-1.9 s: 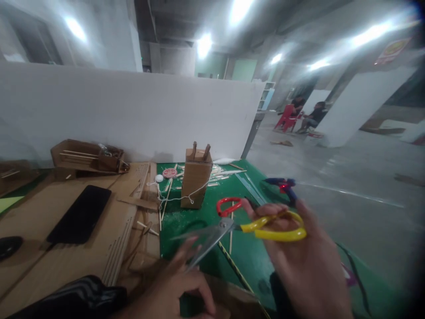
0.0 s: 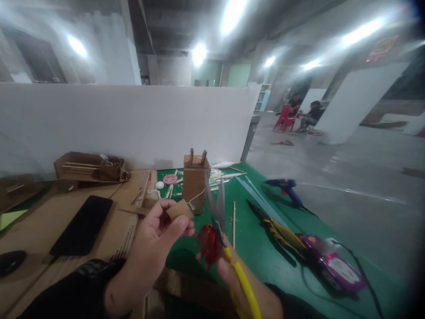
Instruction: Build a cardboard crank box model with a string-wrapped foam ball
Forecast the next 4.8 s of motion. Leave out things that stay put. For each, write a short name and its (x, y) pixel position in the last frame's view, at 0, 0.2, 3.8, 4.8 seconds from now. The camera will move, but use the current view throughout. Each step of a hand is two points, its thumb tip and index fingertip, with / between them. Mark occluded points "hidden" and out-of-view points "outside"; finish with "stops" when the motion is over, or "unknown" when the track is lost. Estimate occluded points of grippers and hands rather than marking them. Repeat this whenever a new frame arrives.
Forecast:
red and yellow handled scissors: (220, 236) (211, 245) (210, 252) (208, 256)
small cardboard piece: (181, 212) (189, 216) (188, 223) (181, 227)
left hand: (188, 214)/(180, 209) (197, 219)/(189, 216) (191, 220)/(187, 246) (188, 219)/(172, 244)
right hand: (216, 258)/(202, 241) (211, 280)/(195, 252) (213, 280)/(203, 253) (207, 284)/(203, 265)

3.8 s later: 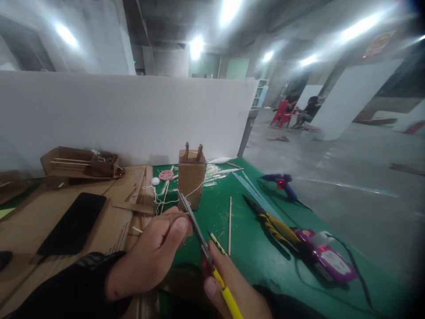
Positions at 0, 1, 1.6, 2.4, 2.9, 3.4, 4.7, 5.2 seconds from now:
small cardboard piece: (182, 220) (174, 224) (168, 223) (180, 212) (181, 213) (179, 213) stops
left hand: (184, 217)/(180, 244) (181, 216)/(164, 242) (173, 218)/(163, 243) (188, 216)/(181, 225) (189, 218)/(184, 224) (187, 216)/(180, 227) stops
right hand: (207, 279)/(198, 250) (201, 282)/(198, 262) (195, 281)/(197, 272) unknown

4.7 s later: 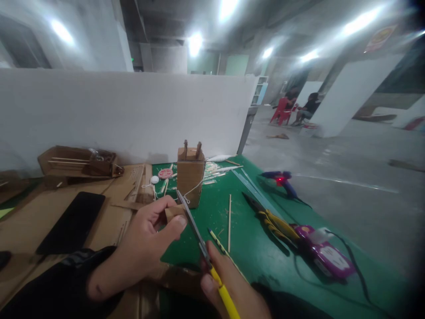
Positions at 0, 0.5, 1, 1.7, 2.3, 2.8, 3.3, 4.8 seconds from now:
left hand: (183, 215)/(176, 227) (184, 217)/(178, 227) (186, 219)/(184, 227) (185, 220)/(186, 228) (190, 221)/(191, 236) (190, 221)/(192, 236) unknown
right hand: (198, 277)/(195, 265) (202, 275)/(197, 247) (205, 273)/(199, 241) (204, 276)/(198, 250) (208, 278)/(199, 235) (207, 278)/(200, 240) (205, 281)/(198, 246) (209, 278)/(194, 241)

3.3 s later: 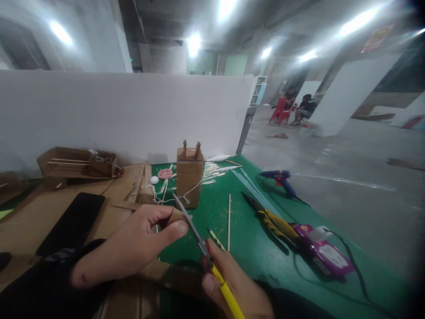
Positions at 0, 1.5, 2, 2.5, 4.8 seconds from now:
small cardboard piece: hidden (178, 213) (181, 213) (181, 214) (188, 216)

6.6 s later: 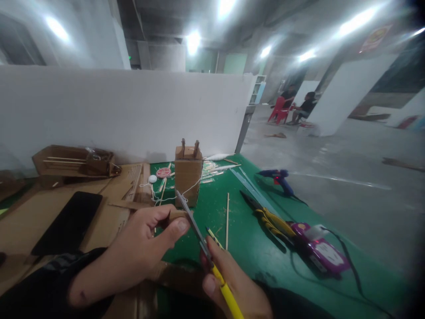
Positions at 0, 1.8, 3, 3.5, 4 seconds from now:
red and yellow handled scissors: (205, 247) (205, 247) (209, 239) (206, 242) (203, 245)
left hand: (186, 219)/(186, 236) (184, 219)/(181, 247) (181, 218)/(183, 241) (186, 225)/(180, 247) (185, 222)/(184, 247)
right hand: (205, 279)/(198, 241) (209, 280)/(198, 240) (210, 268)/(189, 238) unknown

